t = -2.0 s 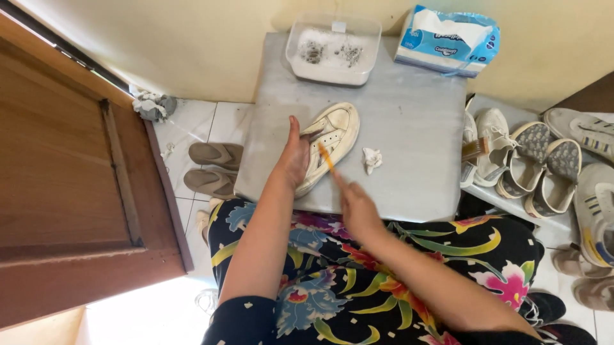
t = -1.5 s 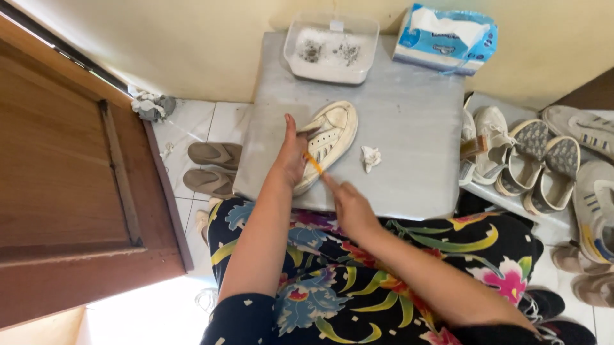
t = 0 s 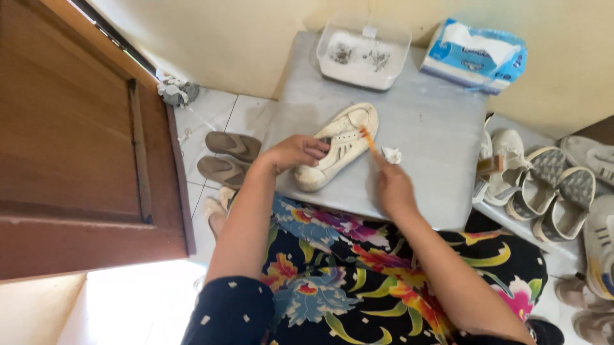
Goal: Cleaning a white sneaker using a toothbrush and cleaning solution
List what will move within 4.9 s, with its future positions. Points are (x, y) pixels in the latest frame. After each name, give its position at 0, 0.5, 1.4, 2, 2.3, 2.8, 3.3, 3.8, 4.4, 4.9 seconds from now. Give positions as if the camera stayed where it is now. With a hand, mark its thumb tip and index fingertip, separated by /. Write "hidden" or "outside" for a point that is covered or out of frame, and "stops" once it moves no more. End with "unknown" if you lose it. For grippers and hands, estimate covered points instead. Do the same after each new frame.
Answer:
off-white sneaker: (338, 147) (328, 153) (324, 149) (328, 148) stops
orange toothbrush: (371, 146) (362, 64) (348, 59) (386, 78) (333, 178) (337, 171) (333, 180) (335, 170) (324, 187) (319, 186)
left hand: (318, 166)/(327, 146) (310, 175)/(326, 158) (310, 175)/(324, 157) (309, 177)/(326, 152) (310, 177)/(327, 150) (310, 178)/(327, 151) (311, 180)/(327, 151) (312, 181)/(330, 152) (311, 180)/(328, 152) (309, 163)/(325, 145)
right hand: (381, 176)/(375, 156) (381, 78)/(378, 68) (366, 66)/(366, 60) (395, 107)/(394, 89) (347, 212)/(335, 182) (342, 205)/(340, 177) (334, 215)/(336, 188) (336, 203)/(339, 178) (329, 223)/(327, 193) (327, 223)/(323, 195)

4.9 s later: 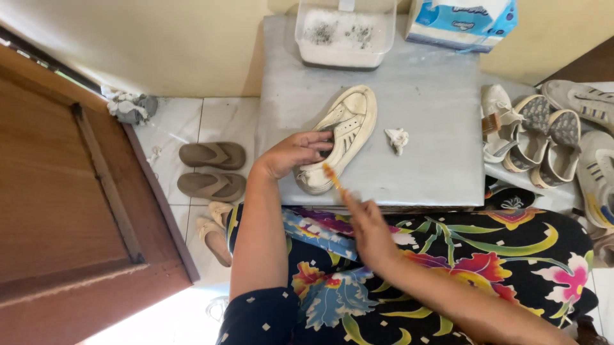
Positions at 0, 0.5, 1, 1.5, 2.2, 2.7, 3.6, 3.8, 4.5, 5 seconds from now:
orange toothbrush: (336, 182) (343, 175) (338, 172) (336, 190) (349, 189) (356, 167) (365, 140) (349, 167) (351, 166) (381, 122)
left hand: (318, 159)/(329, 135) (317, 139)/(329, 128) (311, 124)/(331, 127) (308, 117)/(332, 125) (308, 115)/(332, 124) (319, 133)/(321, 122) (314, 169)/(296, 158) (315, 169)/(297, 159) (314, 169)/(296, 159) (315, 169)/(297, 153)
right hand: (352, 220)/(344, 192) (357, 213)/(350, 183) (356, 211)/(345, 181) (360, 218)/(345, 196) (363, 221)/(355, 195) (374, 197)/(362, 174) (394, 165)/(370, 145) (382, 188)/(356, 172) (382, 188)/(357, 171) (411, 146)/(390, 129)

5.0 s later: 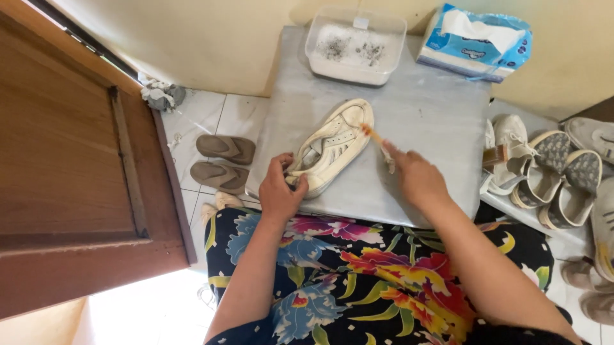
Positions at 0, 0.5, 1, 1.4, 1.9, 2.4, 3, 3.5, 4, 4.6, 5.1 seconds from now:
off-white sneaker: (331, 147) (340, 145) (339, 136) (318, 144) (308, 148) (312, 153) (319, 153) (328, 155) (331, 150) (329, 157) (305, 127)
orange toothbrush: (377, 140) (374, 150) (400, 119) (403, 120) (361, 144) (363, 159) (377, 155) (369, 158) (369, 160) (382, 148) (400, 139)
left hand: (306, 177)/(291, 160) (327, 180)/(335, 172) (344, 164)/(332, 135) (306, 149)/(313, 142) (304, 177)/(301, 168) (307, 159)/(289, 149) (324, 122)/(318, 118) (359, 184)/(361, 183) (360, 186)/(359, 185) (338, 161)/(337, 156) (266, 121)/(280, 117)
right hand: (403, 168)/(386, 148) (400, 171)/(380, 157) (420, 145)/(407, 129) (420, 148)/(411, 124) (389, 167)/(373, 153) (391, 178)/(375, 165) (401, 176)/(384, 162) (391, 180)/(378, 168) (391, 178)/(377, 166) (407, 170)/(394, 157) (422, 165)/(412, 149)

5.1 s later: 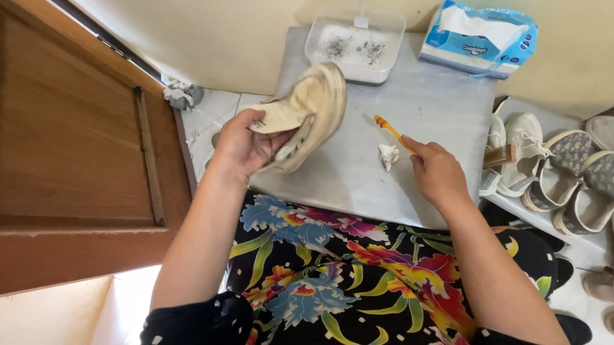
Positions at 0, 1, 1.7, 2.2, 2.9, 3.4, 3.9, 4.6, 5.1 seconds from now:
off-white sneaker: (299, 120) (319, 154) (326, 159) (319, 153) (318, 149) (322, 150) (322, 152) (324, 150) (335, 154)
orange toothbrush: (394, 133) (378, 62) (352, 62) (356, 48) (363, 146) (339, 159) (363, 148) (347, 146) (348, 142)
left hand: (260, 113)/(276, 111) (321, 143)/(329, 144) (331, 159)/(335, 151) (326, 151)/(330, 141) (322, 151)/(329, 138) (323, 154)/(333, 139) (324, 156)/(333, 140) (328, 157)/(333, 142) (335, 160)/(342, 150)
right hand: (415, 159)/(406, 143) (397, 92)/(388, 71) (368, 64)/(360, 60) (375, 60)/(367, 53) (380, 177)/(369, 156) (359, 196)/(346, 171) (377, 180)/(367, 157) (367, 179)/(352, 156) (378, 170)/(356, 150)

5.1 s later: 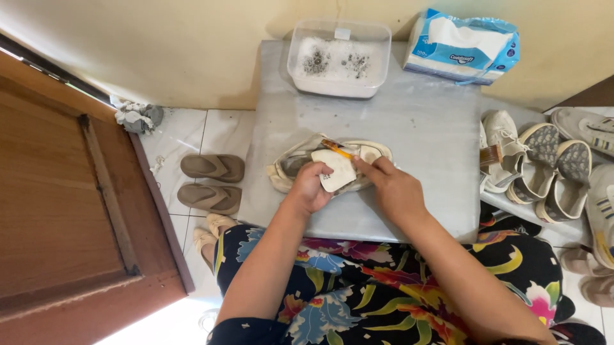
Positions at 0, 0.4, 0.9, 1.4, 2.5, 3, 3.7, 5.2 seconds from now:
orange toothbrush: (345, 154) (355, 156) (339, 171) (358, 161) (340, 187) (347, 164) (329, 174) (327, 182)
left hand: (330, 172)/(335, 160) (326, 163)/(333, 157) (312, 145)/(332, 148) (305, 145)/(332, 148) (303, 147)/(331, 150) (296, 147)/(328, 145) (297, 148)/(332, 150) (288, 146)/(332, 146)
right hand: (381, 181)/(356, 162) (392, 180)/(369, 164) (366, 201)/(348, 187) (384, 190)/(366, 171) (364, 223)/(359, 224) (370, 196)/(352, 177) (348, 207)/(333, 190) (351, 218)/(335, 194)

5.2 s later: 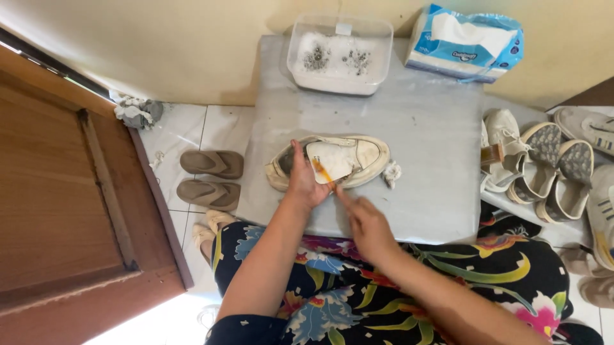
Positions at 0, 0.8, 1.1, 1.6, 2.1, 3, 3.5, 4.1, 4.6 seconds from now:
orange toothbrush: (327, 177) (330, 190) (342, 177) (349, 180) (361, 170) (379, 171) (371, 173) (372, 167) (349, 164)
left hand: (288, 141)/(332, 141) (289, 141)/(332, 143) (291, 138)/(331, 139) (295, 132)/(333, 131) (299, 131)/(334, 127) (330, 129)/(351, 136) (317, 129)/(341, 136) (311, 126)/(342, 132) (297, 127)/(339, 133)
right hand: (351, 214)/(335, 190) (355, 225)/(339, 201) (361, 219)/(349, 193) (362, 217)/(351, 203) (375, 207)/(367, 185) (394, 206)/(387, 181) (386, 213)/(377, 187) (385, 204)/(376, 179) (370, 197)/(356, 179)

